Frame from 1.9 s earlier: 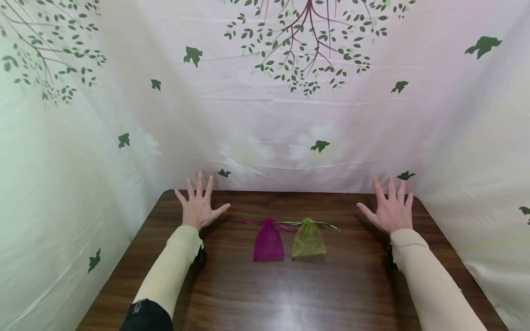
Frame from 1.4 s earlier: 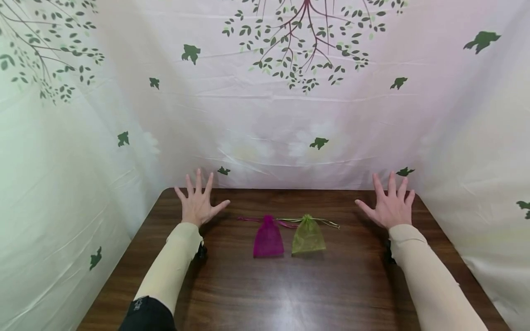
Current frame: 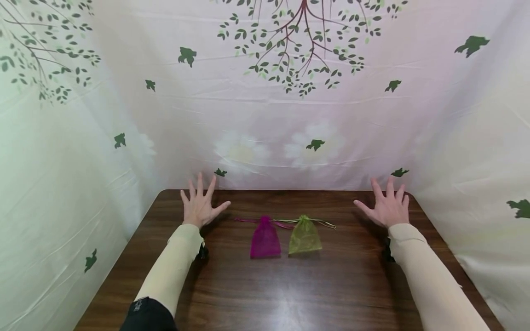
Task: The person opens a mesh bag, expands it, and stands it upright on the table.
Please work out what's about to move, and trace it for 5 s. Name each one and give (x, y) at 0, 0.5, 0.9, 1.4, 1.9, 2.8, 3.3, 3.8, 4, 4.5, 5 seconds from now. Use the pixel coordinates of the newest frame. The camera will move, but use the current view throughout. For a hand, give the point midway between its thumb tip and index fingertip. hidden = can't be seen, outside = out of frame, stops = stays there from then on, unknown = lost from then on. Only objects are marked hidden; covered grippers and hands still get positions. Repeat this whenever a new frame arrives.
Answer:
left hand: (224, 191) (233, 197) (245, 215) (256, 230) (261, 234) (260, 233) (261, 229) (266, 228) stops
right hand: (370, 191) (348, 196) (320, 205) (280, 225) (270, 235) (272, 231) (277, 222) (280, 225) stops

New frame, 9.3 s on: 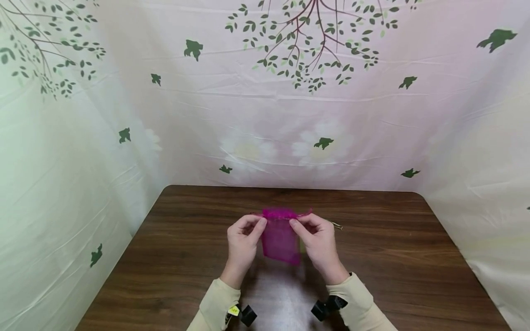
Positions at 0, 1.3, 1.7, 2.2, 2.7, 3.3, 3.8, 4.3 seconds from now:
magenta mesh drawstring bag: (280, 237) (284, 246) (285, 248) (286, 239) (286, 222) (284, 218) (284, 220) (289, 227)
left hand: (268, 222) (267, 227) (267, 228) (272, 228) (277, 227) (278, 228) (272, 223) (279, 229)
right hand: (296, 224) (305, 226) (305, 225) (304, 222) (302, 222) (302, 224) (305, 220) (309, 220)

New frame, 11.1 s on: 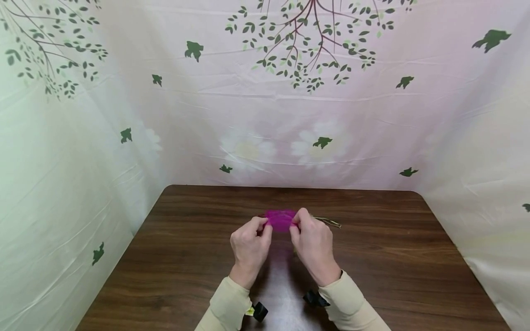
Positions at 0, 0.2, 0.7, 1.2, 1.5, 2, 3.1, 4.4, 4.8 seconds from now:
magenta mesh drawstring bag: (281, 221) (280, 217) (280, 214) (278, 208) (276, 212) (278, 211) (279, 214) (278, 211) (277, 208)
left hand: (271, 223) (269, 224) (268, 221) (268, 218) (264, 225) (267, 221) (267, 220) (267, 216) (265, 212)
right hand: (300, 224) (299, 223) (296, 222) (298, 218) (298, 222) (297, 220) (300, 219) (297, 214) (298, 212)

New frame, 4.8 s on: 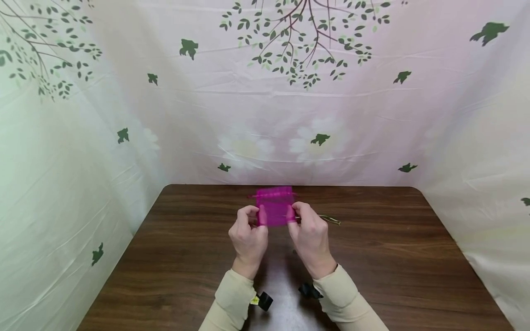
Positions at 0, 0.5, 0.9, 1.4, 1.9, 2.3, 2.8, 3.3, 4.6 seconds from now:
magenta mesh drawstring bag: (275, 206) (274, 204) (275, 206) (276, 205) (277, 202) (272, 206) (267, 214) (264, 225) (264, 230)
left hand: (263, 211) (261, 209) (263, 210) (270, 211) (267, 210) (259, 212) (257, 221) (256, 229) (253, 234)
right hand: (295, 210) (296, 207) (292, 208) (290, 210) (293, 207) (291, 207) (284, 215) (280, 223) (284, 228)

